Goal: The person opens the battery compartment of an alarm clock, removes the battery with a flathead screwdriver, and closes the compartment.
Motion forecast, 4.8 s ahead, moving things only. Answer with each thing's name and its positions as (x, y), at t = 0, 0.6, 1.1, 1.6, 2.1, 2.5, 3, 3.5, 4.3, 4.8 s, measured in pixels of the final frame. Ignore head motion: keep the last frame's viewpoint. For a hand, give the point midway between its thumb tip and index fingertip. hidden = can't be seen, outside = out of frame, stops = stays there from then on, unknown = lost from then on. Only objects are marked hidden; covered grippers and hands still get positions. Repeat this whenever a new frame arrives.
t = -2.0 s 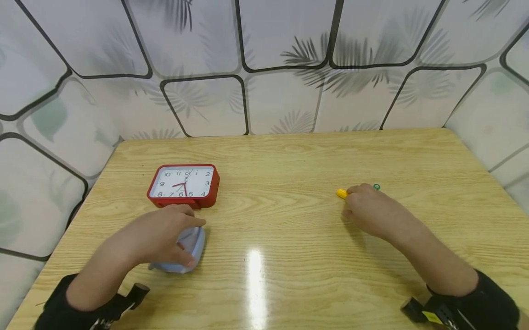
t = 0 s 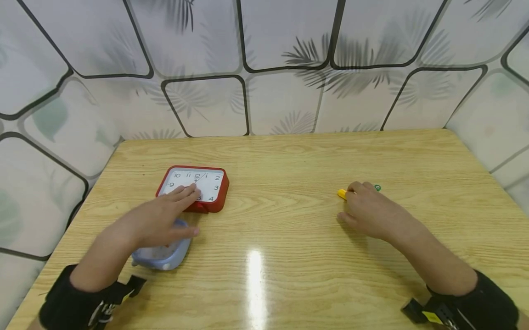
red rectangular alarm clock: (193, 188) (214, 198) (230, 206) (253, 221) (277, 240) (283, 246) (292, 243) (300, 241) (308, 244) (306, 247)
left hand: (203, 212) (220, 227) (234, 242) (251, 263) (271, 304) (278, 312) (267, 287) (268, 294) (269, 307) (269, 304)
right hand: (345, 214) (345, 215) (345, 215) (336, 208) (305, 234) (302, 244) (311, 237) (317, 229) (308, 231) (296, 239)

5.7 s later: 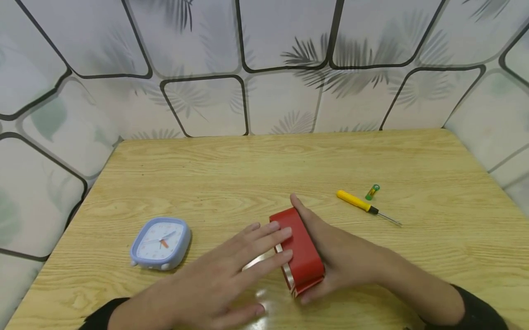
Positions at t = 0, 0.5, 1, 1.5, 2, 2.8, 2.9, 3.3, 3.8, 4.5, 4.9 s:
black battery cover: hidden hidden hidden hidden hidden (309, 263) (309, 263) (308, 264) (305, 265) (310, 257) (328, 211)
left hand: (280, 279) (279, 276) (274, 269) (271, 273) (271, 289) (267, 296) stops
right hand: (294, 245) (293, 244) (294, 240) (293, 248) (293, 258) (309, 271) (309, 271) (310, 273) (313, 271) (314, 257) (337, 220)

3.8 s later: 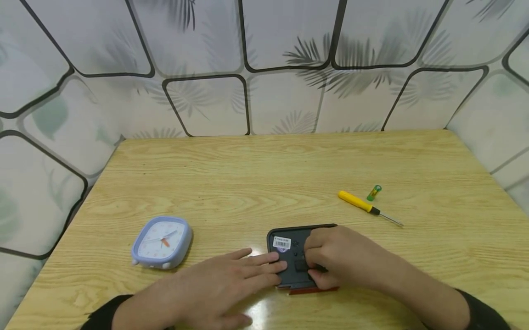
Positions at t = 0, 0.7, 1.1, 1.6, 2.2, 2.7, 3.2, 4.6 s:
red rectangular alarm clock: (304, 258) (305, 256) (305, 252) (297, 251) (297, 251) (297, 250) hidden (297, 251)
yellow flathead screwdriver: (366, 206) (366, 206) (366, 206) (366, 206) (366, 206) (367, 206) (359, 209) (262, 248)
black battery cover: (306, 265) (311, 257) (329, 212) (338, 233) (345, 238) (345, 238) (345, 238) hidden
red AA battery: hidden (308, 263) (305, 259) (297, 258) stops
right hand: (314, 272) (315, 257) (338, 221) (344, 235) (388, 213) (385, 225) (370, 223) (302, 261)

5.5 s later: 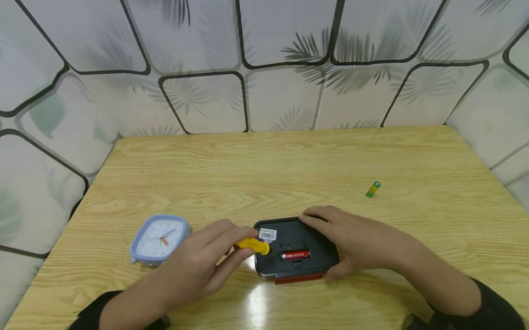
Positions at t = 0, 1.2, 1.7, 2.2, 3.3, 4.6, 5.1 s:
red rectangular alarm clock: (296, 248) (278, 254) (281, 253) stops
yellow flathead screwdriver: (257, 246) (247, 249) (237, 246) (255, 249) (234, 249) (242, 247) (254, 248)
red AA battery: (296, 255) (277, 263) (282, 259) stops
left hand: (256, 245) (248, 243) (237, 241) (263, 247) (227, 251) (242, 250) (259, 250)
right hand: (309, 247) (293, 256) unknown

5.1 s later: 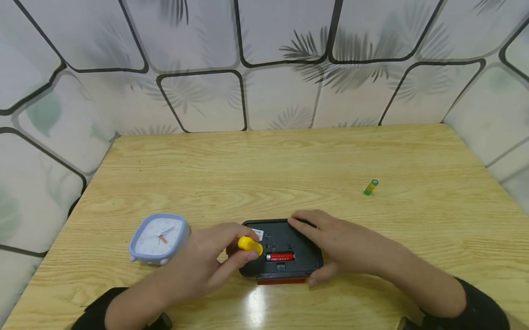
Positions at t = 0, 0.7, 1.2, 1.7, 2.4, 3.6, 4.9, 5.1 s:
yellow flathead screwdriver: (253, 247) (228, 250) (235, 247) (236, 246) (223, 228) (221, 256) (230, 230) (231, 226)
left hand: (258, 248) (224, 254) (232, 252) (235, 250) (218, 240) (220, 263) (256, 250) (256, 249)

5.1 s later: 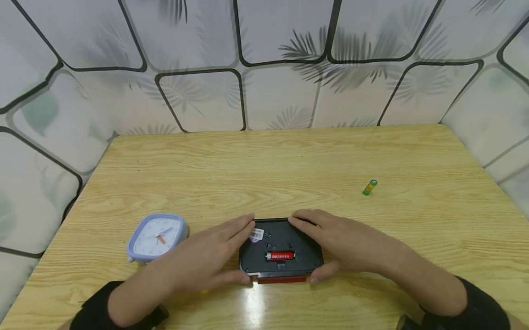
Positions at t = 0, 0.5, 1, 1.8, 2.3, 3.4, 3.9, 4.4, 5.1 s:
red AA battery: (280, 256) (280, 256) (281, 263) hidden hidden (285, 262) hidden hidden (304, 259)
right hand: (297, 249) (284, 260) (281, 276) (283, 278) (289, 267) (289, 260) (283, 268) (293, 267) (305, 257)

